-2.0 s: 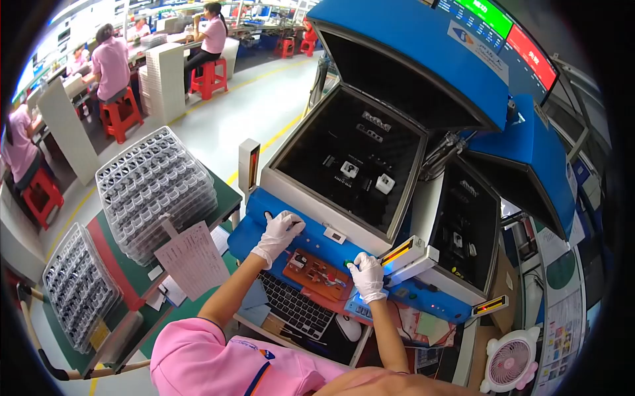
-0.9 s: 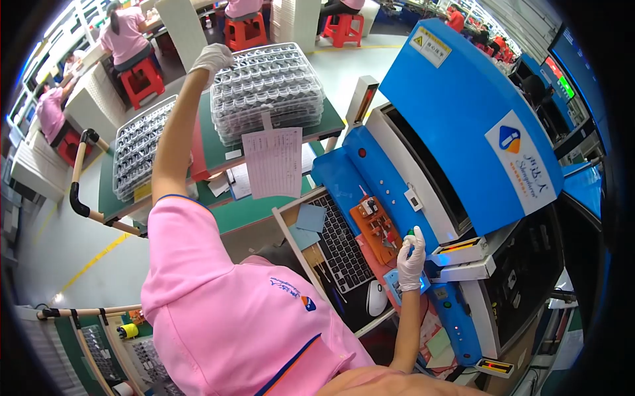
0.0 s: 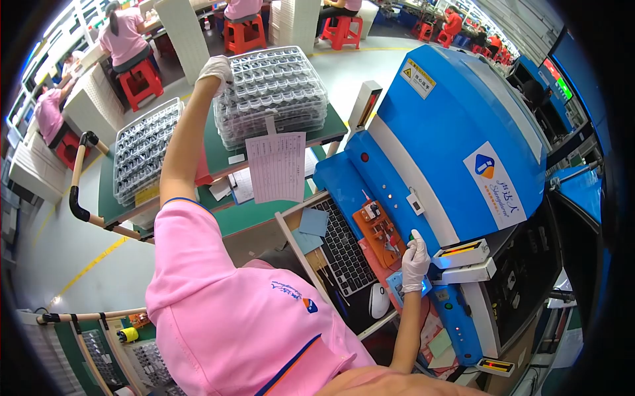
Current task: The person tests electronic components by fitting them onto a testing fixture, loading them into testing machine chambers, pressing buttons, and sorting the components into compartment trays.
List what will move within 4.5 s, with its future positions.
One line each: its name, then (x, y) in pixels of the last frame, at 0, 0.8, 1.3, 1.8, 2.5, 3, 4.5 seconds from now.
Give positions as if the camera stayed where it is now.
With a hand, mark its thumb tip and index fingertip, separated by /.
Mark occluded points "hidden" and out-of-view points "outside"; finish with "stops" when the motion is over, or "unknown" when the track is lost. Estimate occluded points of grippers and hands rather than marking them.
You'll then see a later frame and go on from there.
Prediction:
small black electronic component: (371, 212) (371, 212) (371, 212) (371, 212) (371, 212) (371, 212) (409, 254)
left hand: (228, 79)/(227, 69) (154, 162)/(143, 164) (136, 162)/(134, 162) (131, 168)/(129, 166) (119, 156)/(119, 152) (285, 149)/(290, 143) (378, 211)/(378, 205)
right hand: (415, 246)/(415, 230) (414, 244)/(412, 237) (414, 246)/(415, 236) (412, 246)/(412, 236) (382, 236)/(380, 229) (392, 239)/(394, 230) (403, 254)/(411, 246)

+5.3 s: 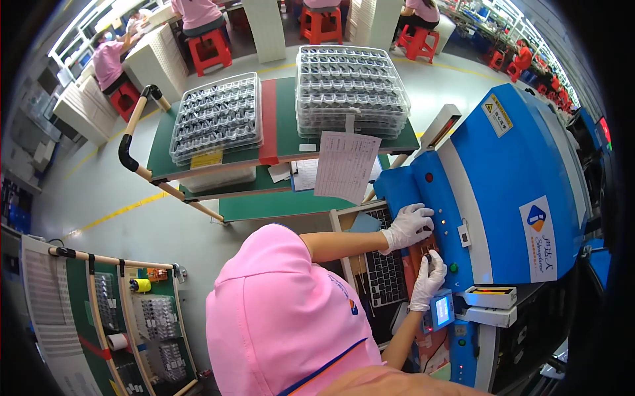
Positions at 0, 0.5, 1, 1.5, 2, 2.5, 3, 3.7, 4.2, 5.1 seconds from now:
small black electronic component: (429, 256) hidden hidden hidden hidden hidden hidden hidden hidden (524, 336)
left hand: (427, 235)/(429, 229) (426, 234)/(428, 229) (428, 235)/(430, 229) (428, 236)/(430, 229) (448, 323)/(468, 326) (514, 361)/(537, 348) (519, 337)/(530, 326) (530, 339)/(531, 338) (462, 367)/(467, 366) (436, 346)/(460, 340)

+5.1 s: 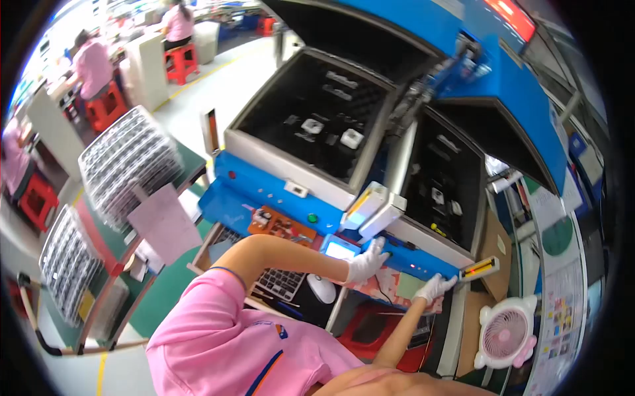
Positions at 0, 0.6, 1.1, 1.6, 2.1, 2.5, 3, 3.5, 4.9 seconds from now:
small black electronic component: (262, 217) (262, 217) (262, 217) (262, 217) (262, 217) (262, 217) (262, 217) (262, 217) (321, 234)
left hand: (371, 276)/(385, 253) (273, 279)/(275, 275) (249, 280)/(249, 275) (249, 298)/(252, 292) (250, 306)/(253, 300) (250, 306)/(251, 299) (249, 304)/(252, 298) (248, 272)/(254, 265) (266, 217)/(266, 209)
right hand: (441, 274)/(456, 273) (296, 238)/(287, 223) (183, 283)/(146, 261) (143, 343)/(111, 322) outside outside outside (275, 273)/(271, 259) (318, 235)/(318, 226)

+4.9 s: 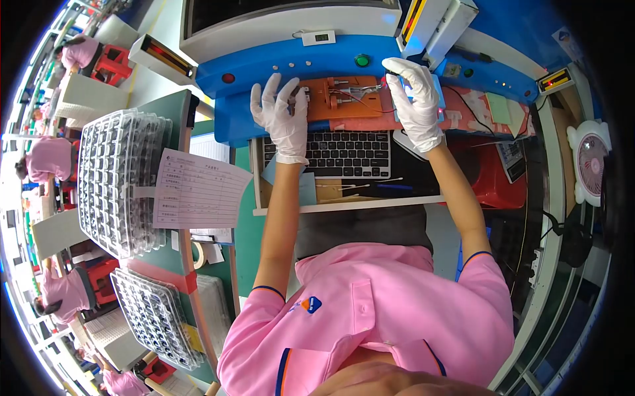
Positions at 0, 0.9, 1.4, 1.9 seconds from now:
left hand: (303, 94)/(297, 83) outside outside outside
right hand: (390, 75)/(386, 61) outside outside outside

